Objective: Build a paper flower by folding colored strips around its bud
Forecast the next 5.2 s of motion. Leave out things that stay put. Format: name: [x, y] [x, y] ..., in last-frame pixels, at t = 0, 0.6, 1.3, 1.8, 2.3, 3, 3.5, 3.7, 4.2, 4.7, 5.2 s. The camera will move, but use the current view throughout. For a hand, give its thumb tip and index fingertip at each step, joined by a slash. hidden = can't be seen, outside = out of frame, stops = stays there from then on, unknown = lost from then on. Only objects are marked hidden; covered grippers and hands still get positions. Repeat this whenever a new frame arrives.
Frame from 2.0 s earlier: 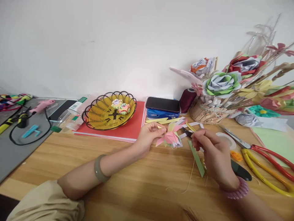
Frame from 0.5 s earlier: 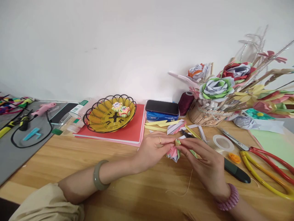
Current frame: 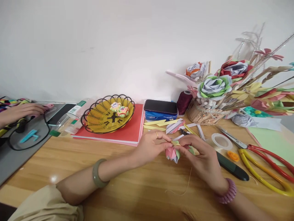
multicolored unfinished paper flower: [173, 152] [173, 157] [173, 159] [171, 159] [172, 164] [171, 164] [171, 165] [171, 160] [169, 159] [169, 155] [173, 154]
left hand: [172, 144]/[172, 144] [175, 148]/[169, 145] [174, 151]/[170, 145] [173, 150]/[169, 146] [173, 155]/[172, 151] [172, 154]/[171, 152] [174, 157]/[170, 152] [173, 154]/[169, 147] [170, 151]/[167, 147] [169, 146]/[167, 147] [174, 143]/[170, 142]
right hand: [177, 147]/[179, 149] [174, 146]/[175, 149] [172, 147]/[171, 148] [171, 147]/[172, 149] [170, 152]/[172, 154] [170, 153]/[174, 155] [170, 153]/[173, 155] [170, 150]/[173, 152] [169, 150]/[172, 152] [174, 149]/[172, 149] [181, 150]/[176, 150]

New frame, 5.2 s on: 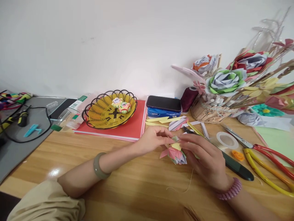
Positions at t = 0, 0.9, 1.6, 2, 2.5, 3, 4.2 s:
multicolored unfinished paper flower: [176, 152] [177, 136] [175, 133] [176, 134] [176, 150] [173, 150] [176, 151]
left hand: [178, 142]/[174, 140] [171, 136]/[167, 136] [170, 131]/[164, 131] [171, 129]/[165, 127] [176, 141]/[174, 138] [176, 140]/[172, 139] [179, 142]/[174, 143]
right hand: [185, 148]/[179, 148] [179, 140]/[182, 147] [183, 138]/[182, 144] [195, 133]/[194, 138] [177, 140]/[173, 139] [177, 141]/[172, 138] [180, 146]/[179, 142]

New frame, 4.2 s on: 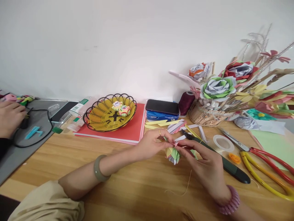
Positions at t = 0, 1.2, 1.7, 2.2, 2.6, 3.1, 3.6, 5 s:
multicolored unfinished paper flower: [173, 153] [173, 157] [172, 162] [171, 164] [171, 165] [173, 165] [172, 163] [170, 160]
left hand: [176, 144]/[172, 145] [174, 149]/[172, 148] [177, 151]/[173, 147] [176, 156]/[173, 152] [175, 155]/[174, 153] [177, 155]/[174, 152] [176, 154]/[172, 150] [174, 149]/[167, 147]
right hand: [177, 148]/[176, 144] [175, 150]/[177, 150] [175, 152]/[176, 151] [173, 153]/[174, 154] [172, 154]/[174, 154] [173, 154]/[175, 154] [173, 153]/[174, 153] [170, 149]/[171, 152]

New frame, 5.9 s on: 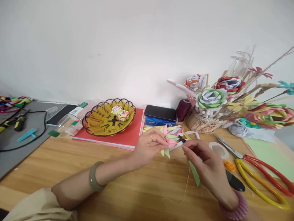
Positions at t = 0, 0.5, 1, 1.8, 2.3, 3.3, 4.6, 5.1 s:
multicolored unfinished paper flower: [168, 141] [171, 147] [171, 146] [173, 147] [172, 146] [170, 144] [170, 160] [168, 158]
left hand: [170, 146]/[169, 146] [168, 153]/[172, 158] [167, 153]/[168, 157] [168, 149]/[171, 148] [168, 148]/[167, 146] [167, 144]/[163, 143] [174, 151]/[168, 149] [172, 150]/[167, 153]
right hand: [183, 147]/[182, 148] [176, 149]/[179, 154] [177, 147]/[180, 154] [180, 148]/[180, 152] [179, 151]/[179, 154] [182, 148]/[181, 152] [173, 152]/[172, 149] [174, 154]/[172, 149]

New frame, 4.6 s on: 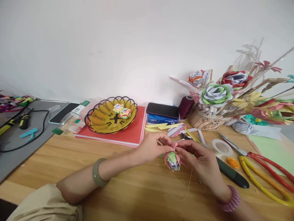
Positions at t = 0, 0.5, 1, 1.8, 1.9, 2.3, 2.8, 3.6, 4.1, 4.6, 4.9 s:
multicolored unfinished paper flower: [173, 158] [171, 156] [174, 156] [172, 165] [173, 164] [172, 163] [172, 163] [169, 139] [174, 142] stops
left hand: [177, 149]/[171, 147] [175, 148]/[170, 150] [175, 151]/[172, 157] [176, 157]/[172, 153] [176, 155]/[172, 152] [175, 155]/[170, 149] [177, 153]/[169, 150] [172, 144]/[170, 147] [170, 148]/[172, 152] [171, 145]/[167, 144] [170, 142]/[166, 141]
right hand: [177, 149]/[175, 147] [177, 151]/[175, 147] [178, 155]/[178, 156] [173, 154]/[175, 154] [173, 154]/[175, 154] [171, 153]/[173, 152] [171, 154]/[175, 155] [185, 145]/[186, 148] [175, 148]/[178, 152] [179, 145]/[181, 150] [179, 146]/[181, 150]

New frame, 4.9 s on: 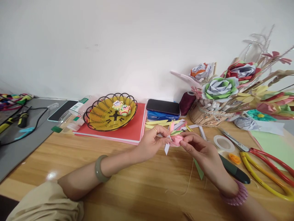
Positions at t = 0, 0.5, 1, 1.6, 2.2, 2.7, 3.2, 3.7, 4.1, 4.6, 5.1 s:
multicolored unfinished paper flower: [175, 138] [174, 140] [174, 150] [175, 155] [175, 157] [176, 150] [177, 149] [181, 163] [179, 164] [180, 162] [176, 162]
left hand: [171, 139]/[166, 138] [172, 138]/[165, 137] [173, 135]/[168, 134] [173, 142]/[170, 141] [179, 152]/[174, 146] [177, 149]/[176, 149] [178, 149]/[175, 148] [181, 147]/[174, 148] [184, 159]/[177, 149] [183, 157]/[177, 156] [176, 150]/[173, 148]
right hand: [181, 142]/[182, 147] [181, 142]/[181, 146] [197, 133]/[192, 136] [174, 145]/[175, 145] [175, 145]/[178, 145] [180, 150]/[178, 145] [183, 150]/[181, 151] [184, 148]/[184, 150] [182, 153]/[183, 154] [186, 158]/[183, 160] [175, 150]/[179, 150]

